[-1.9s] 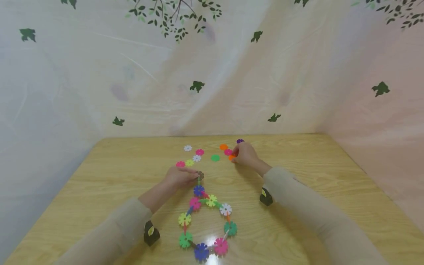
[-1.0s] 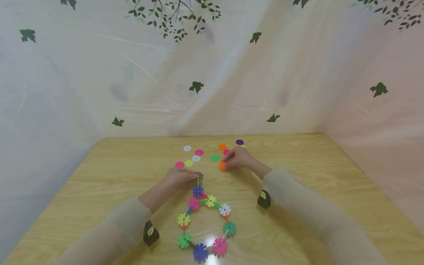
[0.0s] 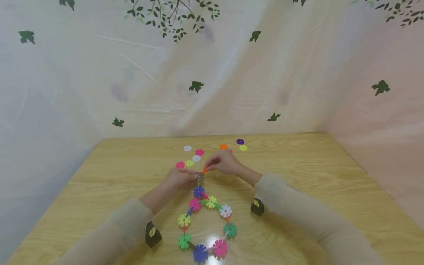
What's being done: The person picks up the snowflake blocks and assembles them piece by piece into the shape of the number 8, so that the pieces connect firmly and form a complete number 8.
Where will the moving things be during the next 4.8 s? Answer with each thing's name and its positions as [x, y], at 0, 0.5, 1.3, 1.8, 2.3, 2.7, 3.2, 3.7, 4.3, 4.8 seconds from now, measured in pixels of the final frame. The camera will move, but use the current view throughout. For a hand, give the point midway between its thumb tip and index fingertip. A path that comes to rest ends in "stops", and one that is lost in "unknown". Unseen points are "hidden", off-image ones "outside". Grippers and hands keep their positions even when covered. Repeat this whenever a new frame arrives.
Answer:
pink snowflake block: [228, 152] [228, 152] [228, 151] [227, 151] [228, 155] [228, 156] [225, 165] [215, 171] [211, 172] [210, 174]
right hand: [206, 169] [206, 170] [213, 154] [226, 154] [229, 157] [229, 156] [225, 163] [216, 169] [211, 169] [208, 171]

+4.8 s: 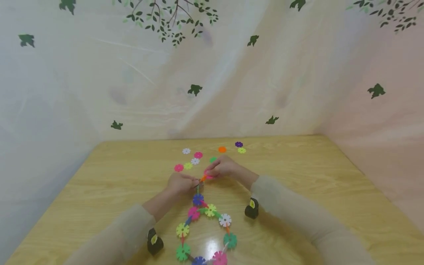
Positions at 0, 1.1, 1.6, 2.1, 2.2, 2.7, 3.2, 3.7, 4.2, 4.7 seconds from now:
multicolored snowflake block assembly: [194, 213] [209, 212] [209, 215] [208, 219] stops
orange snowflake block: [204, 179] [201, 178] [200, 181] [198, 183] stops
pink snowflake block: [209, 176] [203, 172] [202, 175] [200, 178] stops
green snowflake block: [213, 160] [213, 160] [213, 160] [213, 160] [213, 160] [213, 160] [211, 164] [208, 173] stops
right hand: [207, 173] [206, 168] [204, 171] [203, 172] [204, 167] [211, 156] [213, 164] [210, 169] stops

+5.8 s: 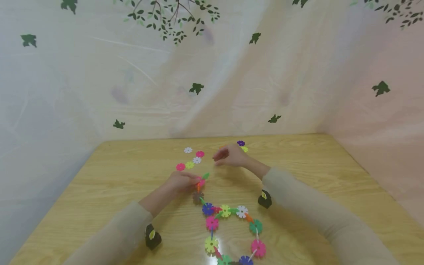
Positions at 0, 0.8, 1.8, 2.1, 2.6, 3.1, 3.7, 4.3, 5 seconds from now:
yellow snowflake block: [244, 149] [243, 149] [242, 150] [243, 152] [230, 163] [216, 170] [213, 175] [210, 173] [205, 176]
right hand: [216, 162] [244, 150] [242, 151] [242, 153] [230, 161] [217, 168] [213, 172] [212, 167] [211, 174]

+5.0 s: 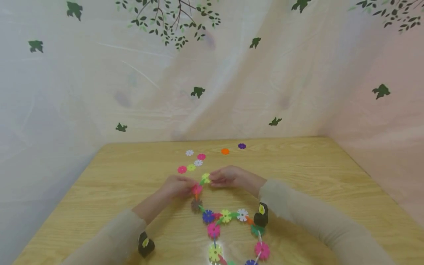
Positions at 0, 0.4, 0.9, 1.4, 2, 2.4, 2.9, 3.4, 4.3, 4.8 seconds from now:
multicolored snowflake block assembly: [214, 230] [213, 234] [213, 236] [213, 237] [213, 237] [213, 237] [213, 238] [213, 238] [221, 238] [226, 241]
orange snowflake block: [197, 197] [194, 200] [192, 203] [192, 204] [191, 204] [191, 204] [191, 205] [191, 205] [196, 207] [197, 213]
pink snowflake block: [197, 190] [194, 193] [192, 196] [191, 196] [191, 197] [191, 198] [191, 198] [191, 198] [193, 200] [194, 205]
green snowflake block: [201, 183] [199, 185] [197, 188] [196, 188] [195, 189] [196, 189] [196, 189] [195, 190] [197, 190] [197, 196]
yellow snowflake block: [206, 178] [203, 180] [201, 183] [201, 183] [201, 183] [201, 183] [201, 184] [201, 184] [201, 185] [199, 190]
orange snowflake block: [225, 151] [225, 151] [225, 151] [225, 151] [224, 151] [224, 154] [218, 163] [210, 176] [206, 180] [204, 183]
right hand: [212, 176] [208, 178] [205, 181] [216, 157] [223, 151] [224, 154] [221, 163] [213, 178] [209, 182] [206, 184]

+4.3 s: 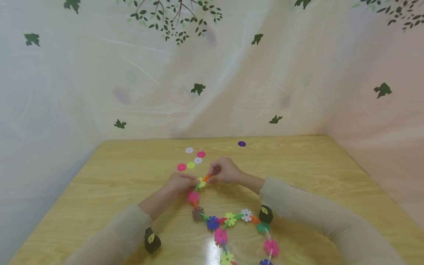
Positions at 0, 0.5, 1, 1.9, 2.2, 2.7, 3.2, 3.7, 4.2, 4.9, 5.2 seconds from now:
multicolored snowflake block assembly: [221, 236] [226, 239] [226, 240] [226, 240] [226, 240] [226, 239] [227, 241] [226, 243] [226, 244] [226, 232] [232, 228]
orange snowflake block: [196, 205] [197, 211] [196, 214] [195, 214] [195, 214] [195, 213] [195, 216] [195, 217] [195, 216] [194, 211] [196, 212]
pink snowflake block: [193, 198] [194, 203] [193, 206] [191, 207] [192, 207] [191, 206] [192, 208] [192, 208] [192, 208] [189, 204] [191, 205]
green snowflake block: [197, 188] [197, 194] [195, 196] [193, 196] [194, 196] [194, 196] [194, 198] [194, 198] [195, 198] [191, 193] [190, 195]
yellow snowflake block: [201, 183] [199, 188] [198, 191] [197, 190] [198, 190] [198, 190] [197, 192] [197, 192] [198, 192] [193, 187] [191, 189]
orange snowflake block: [207, 178] [204, 181] [204, 185] [203, 185] [204, 185] [203, 184] [203, 186] [203, 187] [204, 187] [197, 181] [194, 181]
purple snowflake block: [242, 144] [242, 144] [242, 144] [241, 145] [244, 151] [232, 163] [219, 179] [212, 183] [211, 186] [203, 177] [199, 176]
left hand: [199, 182] [198, 186] [197, 188] [197, 189] [198, 189] [198, 189] [198, 190] [198, 190] [198, 189] [191, 186] [189, 187]
right hand: [210, 180] [206, 182] [217, 167] [241, 147] [243, 151] [232, 160] [219, 177] [212, 181] [211, 183] [209, 176] [203, 173]

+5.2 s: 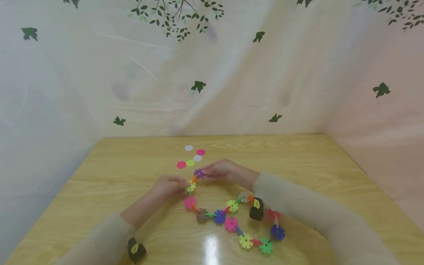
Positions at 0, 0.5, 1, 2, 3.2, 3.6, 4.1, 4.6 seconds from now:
multicolored snowflake block assembly: [231, 225] [240, 215] stops
orange snowflake block: [196, 209] [203, 210] [203, 214] [202, 216] stops
pink snowflake block: [191, 202] [196, 206] [196, 211] [194, 213] stops
green snowflake block: [190, 192] [194, 198] [193, 202] [190, 204] stops
yellow snowflake block: [191, 186] [193, 191] [191, 195] [188, 197] stops
orange snowflake block: [194, 179] [195, 183] [194, 186] [191, 188] stops
purple snowflake block: [199, 174] [199, 177] [198, 179] [194, 181] stops
white snowflake block: [197, 158] [197, 158] [197, 158] [197, 159] [204, 175] [203, 178] [200, 177] [200, 176]
left hand: [189, 185] [191, 186] [196, 177] [193, 181] stops
right hand: [203, 171] [203, 173] [200, 175] [196, 157] [205, 172] [205, 176] stops

